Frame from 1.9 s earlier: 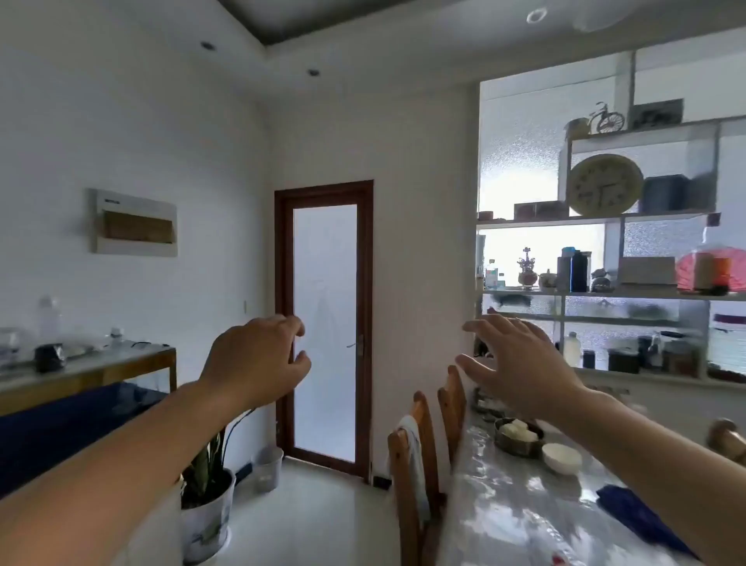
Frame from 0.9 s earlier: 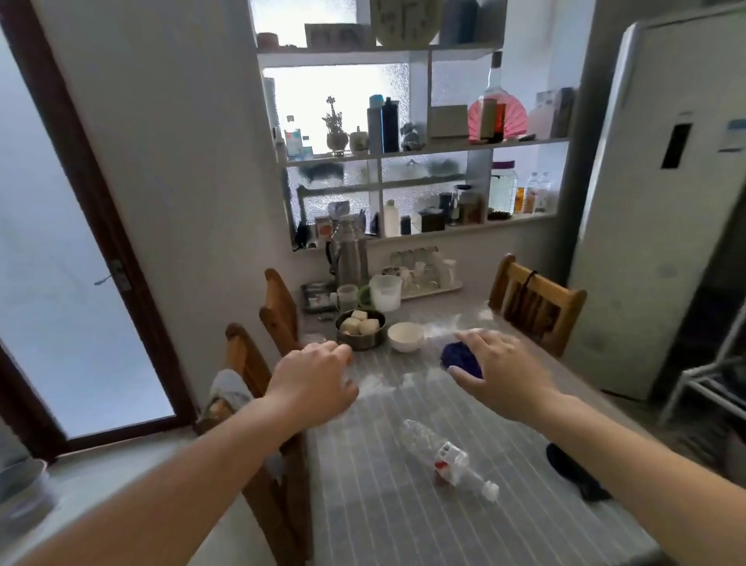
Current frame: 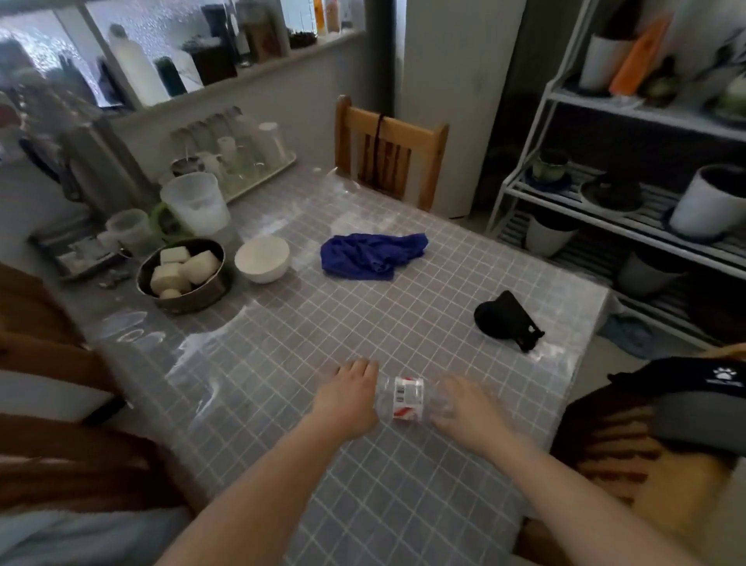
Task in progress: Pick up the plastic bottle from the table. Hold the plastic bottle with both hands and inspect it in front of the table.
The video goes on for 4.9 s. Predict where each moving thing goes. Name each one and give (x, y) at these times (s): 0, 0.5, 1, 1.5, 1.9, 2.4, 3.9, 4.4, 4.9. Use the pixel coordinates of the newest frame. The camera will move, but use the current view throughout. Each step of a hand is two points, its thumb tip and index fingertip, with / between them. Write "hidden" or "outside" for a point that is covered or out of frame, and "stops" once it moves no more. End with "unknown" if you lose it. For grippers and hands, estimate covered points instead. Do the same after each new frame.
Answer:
clear plastic bottle with red and white label: (399, 399) (386, 385) (300, 335) (189, 345) (187, 339) (209, 325) (251, 312) (257, 313) (200, 347)
left hand: (377, 404)/(376, 354) (383, 411)/(362, 353) (328, 371)/(305, 320) (233, 369)/(221, 352) (218, 356)/(206, 348) (242, 331)/(233, 336) (304, 379)/(301, 344) (307, 386)/(307, 351) (234, 362)/(249, 343)
right hand: (427, 413)/(435, 374) (419, 388)/(412, 352) (291, 337)/(296, 281) (159, 353)/(162, 329) (160, 326)/(165, 309) (178, 314)/(184, 309) (185, 237)/(216, 230) (184, 243)/(216, 237) (115, 326)/(135, 241)

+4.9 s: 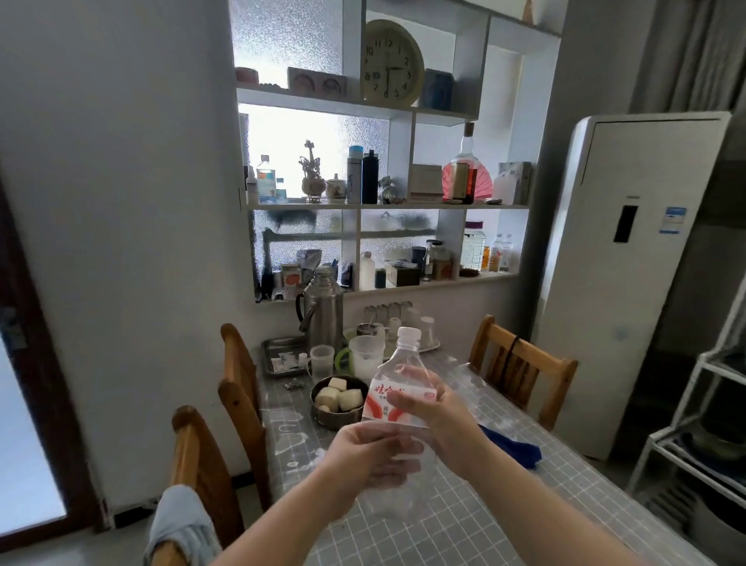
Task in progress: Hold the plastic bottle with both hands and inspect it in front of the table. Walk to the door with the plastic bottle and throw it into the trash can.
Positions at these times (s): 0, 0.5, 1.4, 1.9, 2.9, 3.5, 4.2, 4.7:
clear plastic bottle with red and white label: (400, 425) (395, 425) (411, 443) (422, 445) (429, 428) (421, 428) (83, 518) outside
left hand: (411, 439)/(416, 436) (405, 440)/(409, 439) (428, 465)/(428, 459) (437, 461)/(434, 459) (446, 443)/(445, 437) (437, 441)/(436, 439) (95, 532)/(106, 527) outside
right hand: (387, 398)/(392, 370) (384, 401)/(384, 386) (433, 340)/(407, 339) (435, 347)/(424, 349) (436, 328)/(415, 339) (413, 399)/(407, 376) (36, 484)/(70, 444) outside

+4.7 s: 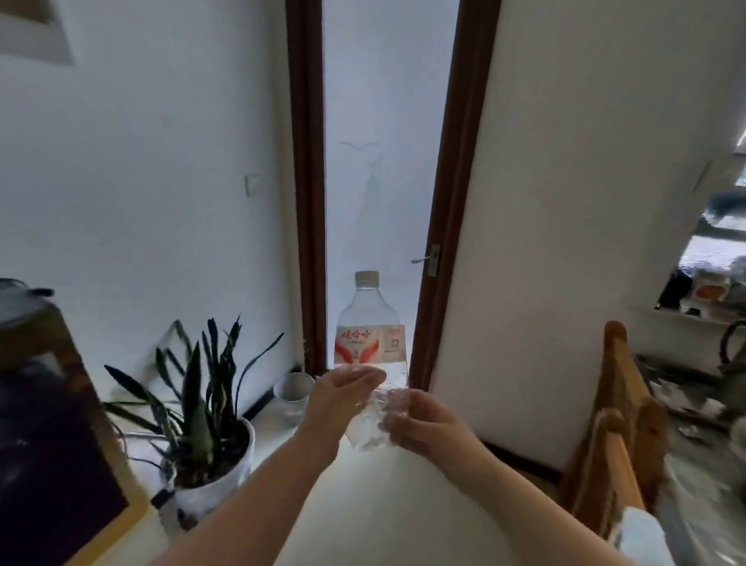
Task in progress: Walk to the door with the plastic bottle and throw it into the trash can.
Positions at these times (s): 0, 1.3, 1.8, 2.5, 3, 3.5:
clear plastic bottle with red and white label: (371, 363) (327, 254) (308, 275) (309, 326) (300, 333) (287, 316)
left hand: (386, 379)/(379, 379) (322, 265)/(321, 264) (305, 284)/(302, 282) (304, 335)/(302, 335) (298, 337)/(298, 338) (291, 318)/(287, 323)
right hand: (384, 422)/(382, 398) (342, 267)/(339, 263) (321, 284)/(319, 283) (316, 324)/(319, 327) (313, 332)/(314, 337) (310, 316)/(310, 319)

